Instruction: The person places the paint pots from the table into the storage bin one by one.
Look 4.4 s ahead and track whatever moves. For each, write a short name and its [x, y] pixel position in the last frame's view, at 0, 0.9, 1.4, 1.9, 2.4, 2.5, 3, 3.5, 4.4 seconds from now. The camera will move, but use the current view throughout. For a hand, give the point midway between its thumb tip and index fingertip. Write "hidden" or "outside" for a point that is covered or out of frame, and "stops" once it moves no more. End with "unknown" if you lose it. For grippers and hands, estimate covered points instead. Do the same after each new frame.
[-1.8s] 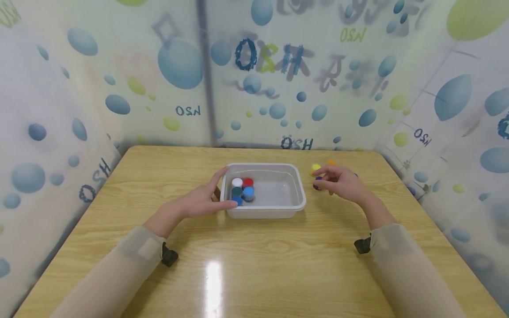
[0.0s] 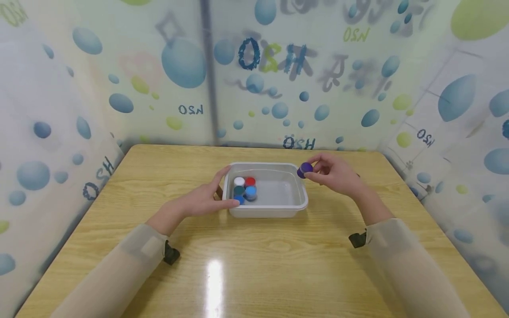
purple paint pot: [305, 170] [257, 188] [252, 199] stops
right hand: [302, 171] [253, 189] [248, 198] [248, 200] [247, 199] [247, 197] [266, 180] [305, 184] [348, 179]

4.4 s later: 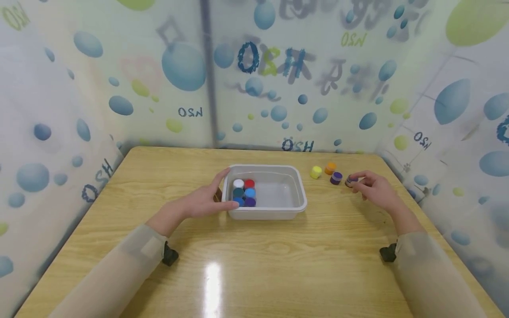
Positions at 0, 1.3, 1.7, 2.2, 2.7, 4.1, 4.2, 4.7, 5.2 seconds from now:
purple paint pot: [351, 181] [354, 187] [341, 179] [300, 172] [270, 174] [262, 186] stops
right hand: [347, 181] [349, 187] [336, 179] [296, 174] [265, 176] [257, 186] [257, 186] [258, 184] [261, 171]

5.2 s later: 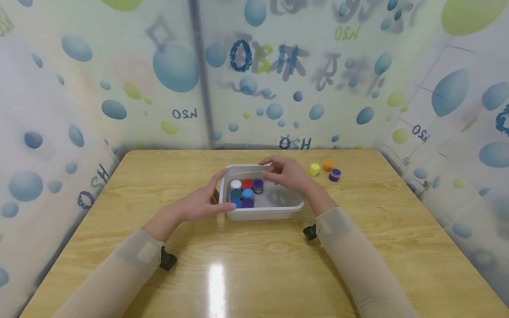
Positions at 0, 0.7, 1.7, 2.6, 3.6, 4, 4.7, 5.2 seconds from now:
purple paint pot: [335, 175] hidden [334, 175] [336, 176] [276, 173] [263, 177] [259, 189] [260, 192]
right hand: [257, 171] [308, 169] [332, 173] [331, 175] [272, 174] [258, 178] [255, 189] [256, 193]

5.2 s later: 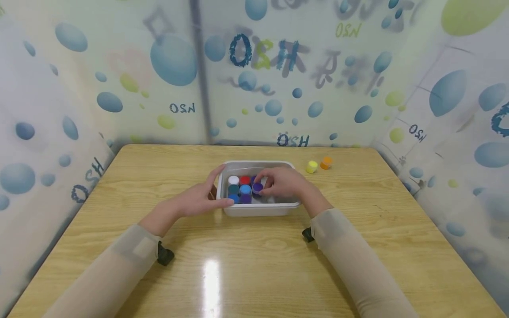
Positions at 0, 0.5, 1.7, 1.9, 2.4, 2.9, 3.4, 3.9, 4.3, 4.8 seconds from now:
yellow paint pot: [312, 167] [312, 167] [312, 167] [312, 167] [312, 167] [312, 167] [313, 169] [304, 160] [284, 170] [263, 183]
right hand: [253, 189] [254, 190] [277, 169] [291, 168] [309, 167] [307, 165] [309, 168] [300, 161] [280, 171] [260, 185]

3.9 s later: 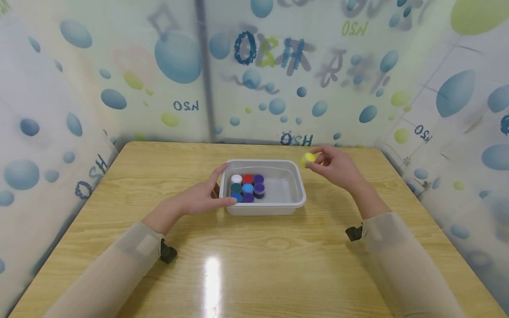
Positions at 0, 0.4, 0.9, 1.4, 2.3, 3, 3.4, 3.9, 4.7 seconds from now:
yellow paint pot: [309, 160] [288, 170] [267, 182] [262, 193] [261, 197] stops
right hand: [304, 161] [284, 171] [263, 184] [257, 192] [257, 198] [257, 197] [258, 190] [286, 178] [329, 177]

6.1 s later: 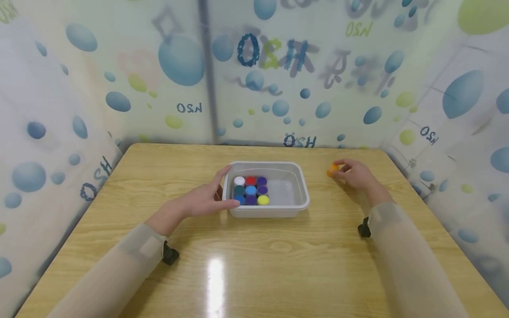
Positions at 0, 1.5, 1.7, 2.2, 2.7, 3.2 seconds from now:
orange paint pot: [333, 170] [280, 169] [275, 171] [274, 176] [274, 182] [274, 183]
right hand: [328, 169] [275, 169] [269, 171] [268, 177] [268, 181] [268, 182]

